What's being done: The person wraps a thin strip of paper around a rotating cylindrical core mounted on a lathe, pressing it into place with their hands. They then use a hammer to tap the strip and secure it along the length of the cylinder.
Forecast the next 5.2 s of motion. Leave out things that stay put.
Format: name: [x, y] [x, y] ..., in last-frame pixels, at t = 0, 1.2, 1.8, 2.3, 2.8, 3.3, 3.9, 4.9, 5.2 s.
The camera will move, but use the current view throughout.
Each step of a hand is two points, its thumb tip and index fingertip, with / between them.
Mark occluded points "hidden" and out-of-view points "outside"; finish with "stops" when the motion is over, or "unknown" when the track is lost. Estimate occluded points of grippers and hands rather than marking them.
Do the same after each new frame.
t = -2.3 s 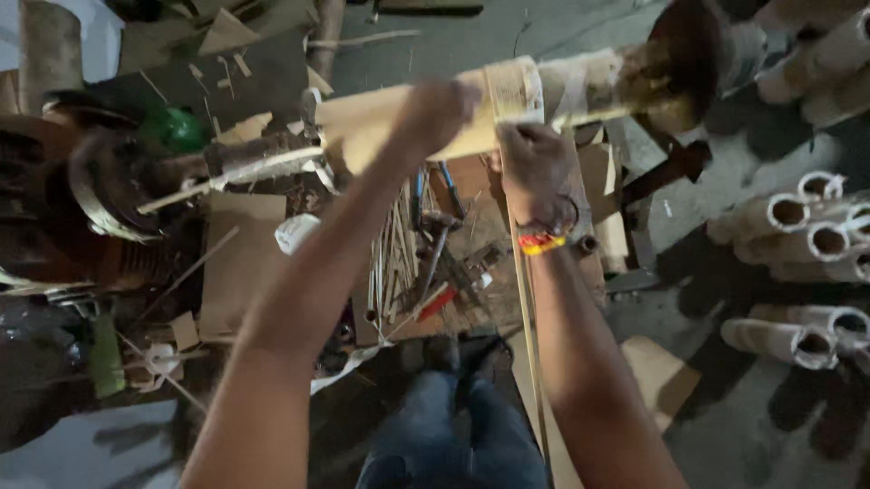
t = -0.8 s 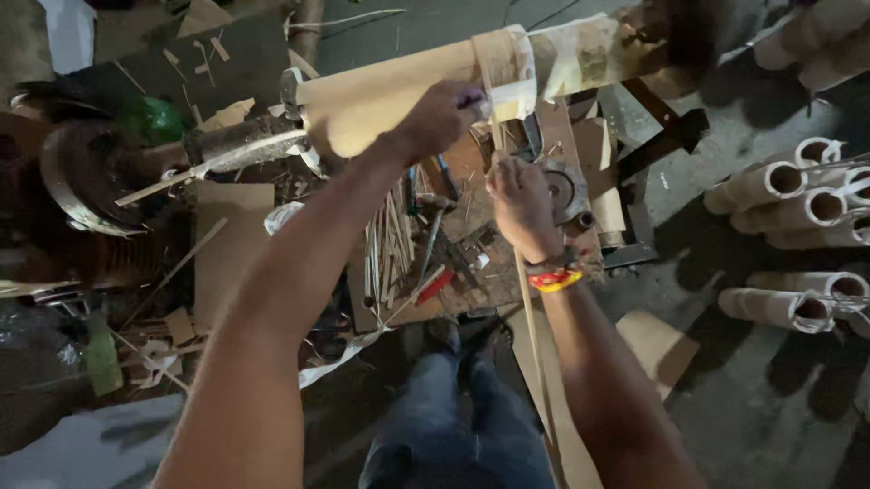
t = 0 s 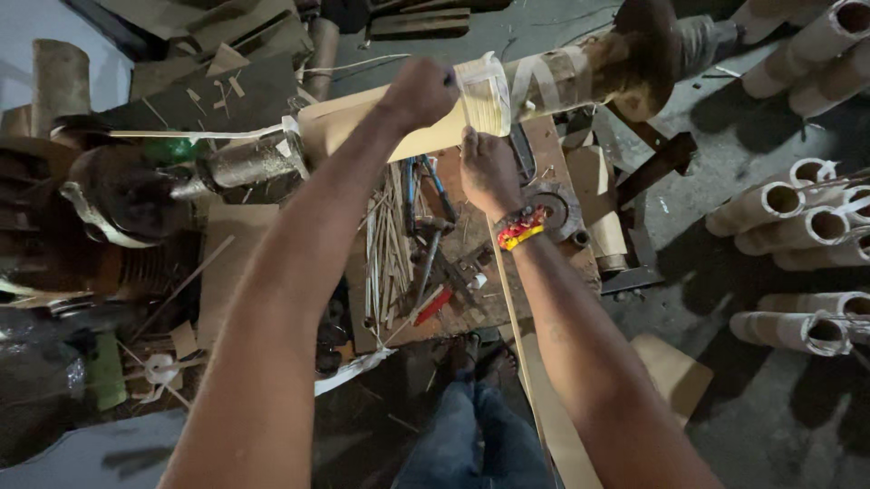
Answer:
long thin paper strip: [508, 296] [503, 275] [505, 271] [514, 281] [514, 281] [514, 281] [517, 303] [543, 337] [543, 334]
paper-covered cylindrical core: [405, 117] [396, 123] [403, 123] [410, 126] [410, 126] [410, 126] [410, 126] [430, 130] [434, 129]
white cloth tape: [481, 75] [505, 98] [505, 98] [505, 98] [505, 98] [505, 98] [505, 98] [515, 146] [519, 139]
left hand: [457, 85]/[451, 87] [448, 93]/[433, 80] [454, 103]/[440, 89] [502, 183]/[477, 188] [508, 191]/[502, 187] [521, 186]/[518, 185] [463, 174]/[447, 172] [467, 146]/[464, 153] [477, 135]/[466, 146]
right hand: [467, 138]/[469, 147] [540, 139]/[536, 139] [550, 155]/[549, 146] [485, 207]/[492, 191] [498, 208]/[497, 203] [517, 140]/[524, 152] [485, 213]/[473, 230] [503, 200]/[493, 212] [498, 196]/[498, 202]

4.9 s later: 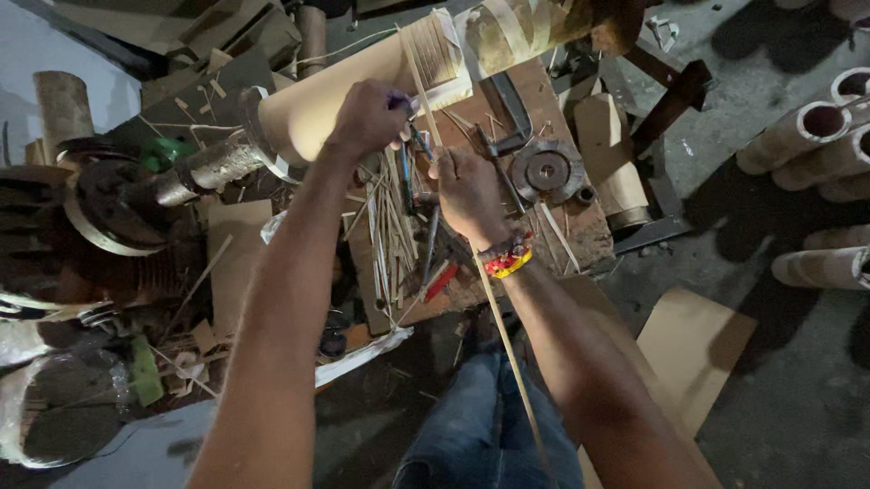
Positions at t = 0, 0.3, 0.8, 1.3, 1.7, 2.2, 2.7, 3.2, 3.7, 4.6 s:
long thin paper strip: [487, 285] [484, 282] [477, 273] [480, 257] [485, 253] [476, 252] [478, 262] [472, 264] [475, 267] [479, 264]
white cloth tape: [443, 94] [441, 84] [458, 46] [450, 83] [451, 85] [453, 87] [445, 81] [441, 86] [453, 91] [459, 93]
left hand: [406, 105]/[407, 113] [411, 91]/[405, 105] [422, 89]/[418, 98] [422, 104]/[426, 110] [434, 101]/[443, 112] [443, 102]/[444, 107] [422, 111]/[425, 116] [416, 79]/[420, 108] [442, 106]/[441, 112] [432, 89]/[429, 110]
right hand: [440, 152]/[437, 168] [432, 148]/[439, 156] [418, 90]/[427, 94] [451, 92]/[442, 110] [459, 109]/[450, 109] [441, 118]/[441, 126] [441, 125]/[433, 140] [433, 93]/[426, 110] [423, 119]/[432, 101] [444, 102]/[447, 117]

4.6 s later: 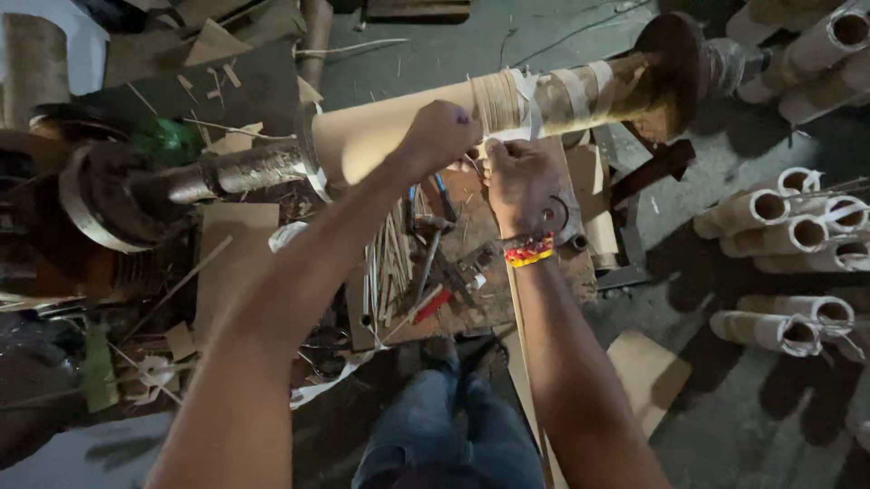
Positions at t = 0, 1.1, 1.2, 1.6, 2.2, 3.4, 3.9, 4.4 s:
long thin paper strip: [518, 306] [521, 309] [521, 310] [518, 321] [520, 328] [522, 308] [526, 310] [513, 305]
white cloth tape: [511, 134] [503, 137] [502, 135] [506, 132] [511, 116] [539, 107] stops
left hand: [478, 123]/[469, 141] [489, 151]/[483, 157] [487, 153]/[480, 157] [478, 146]/[479, 141] [472, 127]/[468, 130] [489, 117]/[485, 26] [464, 70]/outside [461, 125]/[446, 82]
right hand: [492, 139]/[491, 153] [495, 176]/[479, 192] [505, 176]/[481, 201] [488, 180]/[476, 203] [485, 172]/[486, 171] [489, 146]/[486, 174] [500, 178]/[497, 206] [570, 136]/[570, 136]

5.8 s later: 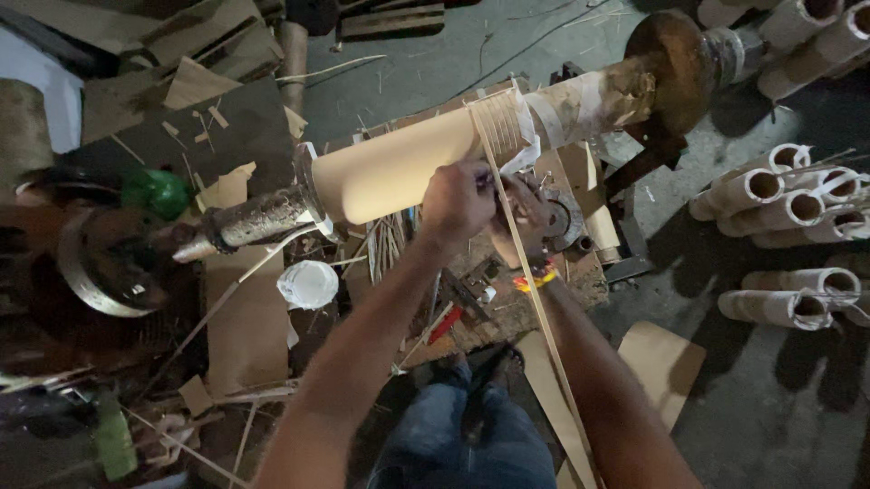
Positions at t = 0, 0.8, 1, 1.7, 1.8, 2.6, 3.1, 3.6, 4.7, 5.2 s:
long thin paper strip: [536, 299] [494, 302] [494, 302] [520, 318] [525, 318] [550, 338] [551, 342] [538, 328] [542, 339] [556, 357]
paper-covered cylindrical core: [419, 156] [419, 156] [419, 156] [419, 156] [419, 156] [419, 156] [419, 156] [419, 156] [419, 156] [401, 143]
white cloth tape: [518, 160] [477, 181] [468, 182] [491, 169] [495, 168] [525, 146] [530, 155] [513, 168] [510, 165] [515, 153]
left hand: [496, 192]/[499, 182] [473, 204]/[477, 197] [462, 192]/[467, 182] [469, 181]/[465, 178] [469, 175]/[465, 176] [481, 169]/[473, 175] [476, 159]/[473, 168] [488, 182]/[489, 184] [488, 179]/[482, 180] [485, 163]/[469, 167]
right hand: [494, 200]/[499, 182] [500, 172]/[492, 171] [498, 174]/[495, 172] [485, 176]/[483, 176] [490, 180]/[479, 186] [481, 193]/[500, 177] [497, 174]/[501, 181] [512, 187]/[495, 182] [510, 202]/[496, 219] [504, 206]/[497, 232]

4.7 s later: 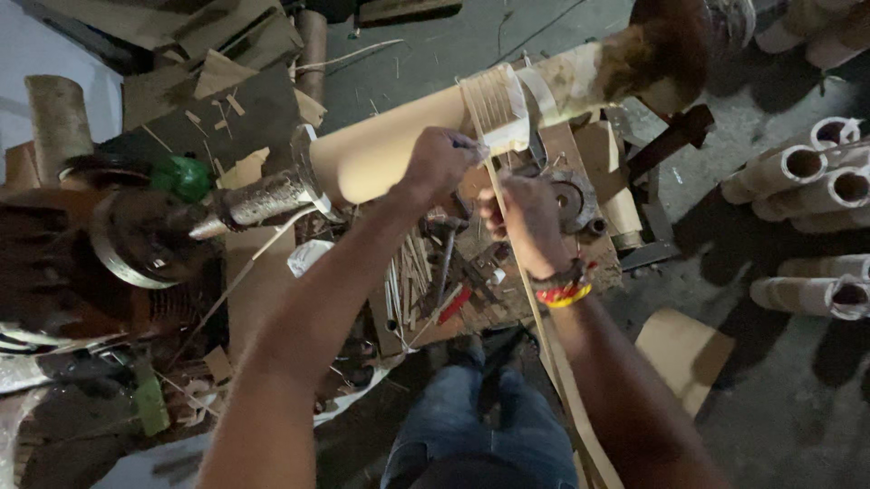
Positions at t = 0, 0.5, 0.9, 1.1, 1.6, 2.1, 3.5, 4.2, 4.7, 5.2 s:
long thin paper strip: [537, 312] [553, 332] [559, 330] [561, 329] [559, 328] [551, 325] [562, 276] [535, 276] [570, 257] [590, 260]
paper-covered cylindrical core: [419, 136] [402, 120] [399, 115] [405, 115] [403, 117] [406, 123] [449, 144] stops
metal hammer: [449, 246] [449, 246] [449, 246] [449, 246] [449, 246] [449, 246] [449, 246] [451, 252] [456, 247] [509, 52]
white cloth tape: [506, 134] [509, 121] [504, 105] [506, 98] [501, 83] [493, 83] hidden [537, 82] stops
left hand: [485, 151]/[479, 152] [481, 135]/[466, 140] [476, 123]/[451, 122] [467, 108]/[452, 108] [460, 91]/[452, 97] [459, 97]/[452, 100] [372, 355]/[354, 353] [463, 253]/[446, 252] [457, 248]/[468, 247] [518, 48]/[507, 59]
right hand: [506, 173]/[492, 191] [500, 178]/[494, 206] [495, 170]/[490, 190] [494, 161]/[489, 179] [489, 148]/[484, 168] [479, 164]/[482, 146] [493, 157]/[502, 173] [519, 155]/[518, 172] [528, 130]/[521, 157] [525, 134]/[517, 153]

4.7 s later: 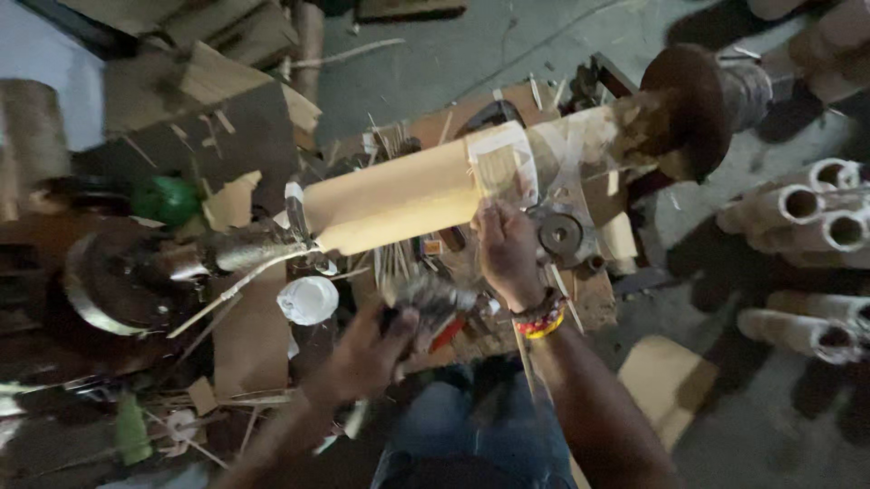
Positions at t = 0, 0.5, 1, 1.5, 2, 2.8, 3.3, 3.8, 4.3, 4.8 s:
long thin paper strip: [521, 346] [538, 358] [540, 328] [540, 328] [540, 328] [540, 328] [540, 328] [523, 336] [564, 364] [534, 362]
metal hammer: [415, 310] [476, 118] [485, 102] [501, 132] [483, 197] [499, 194] [421, 319] [452, 284] [441, 311] [441, 311]
left hand: [411, 320]/[424, 316] [477, 124]/[468, 130] [505, 121]/[491, 139] [511, 148]/[500, 133] [485, 220]/[483, 186] [504, 215]/[494, 193] [429, 322]/[424, 319] [446, 315]/[446, 313] [377, 415]/[359, 401] [456, 327]/[441, 320]
right hand: [488, 204]/[480, 229] [481, 214]/[475, 229] [542, 202]/[547, 203] [542, 168]/[542, 164] [544, 186]/[547, 174] [616, 215]/[621, 208] [540, 183]/[551, 180] [521, 221]/[524, 225] [549, 251]/[542, 264] [554, 258]/[542, 267]

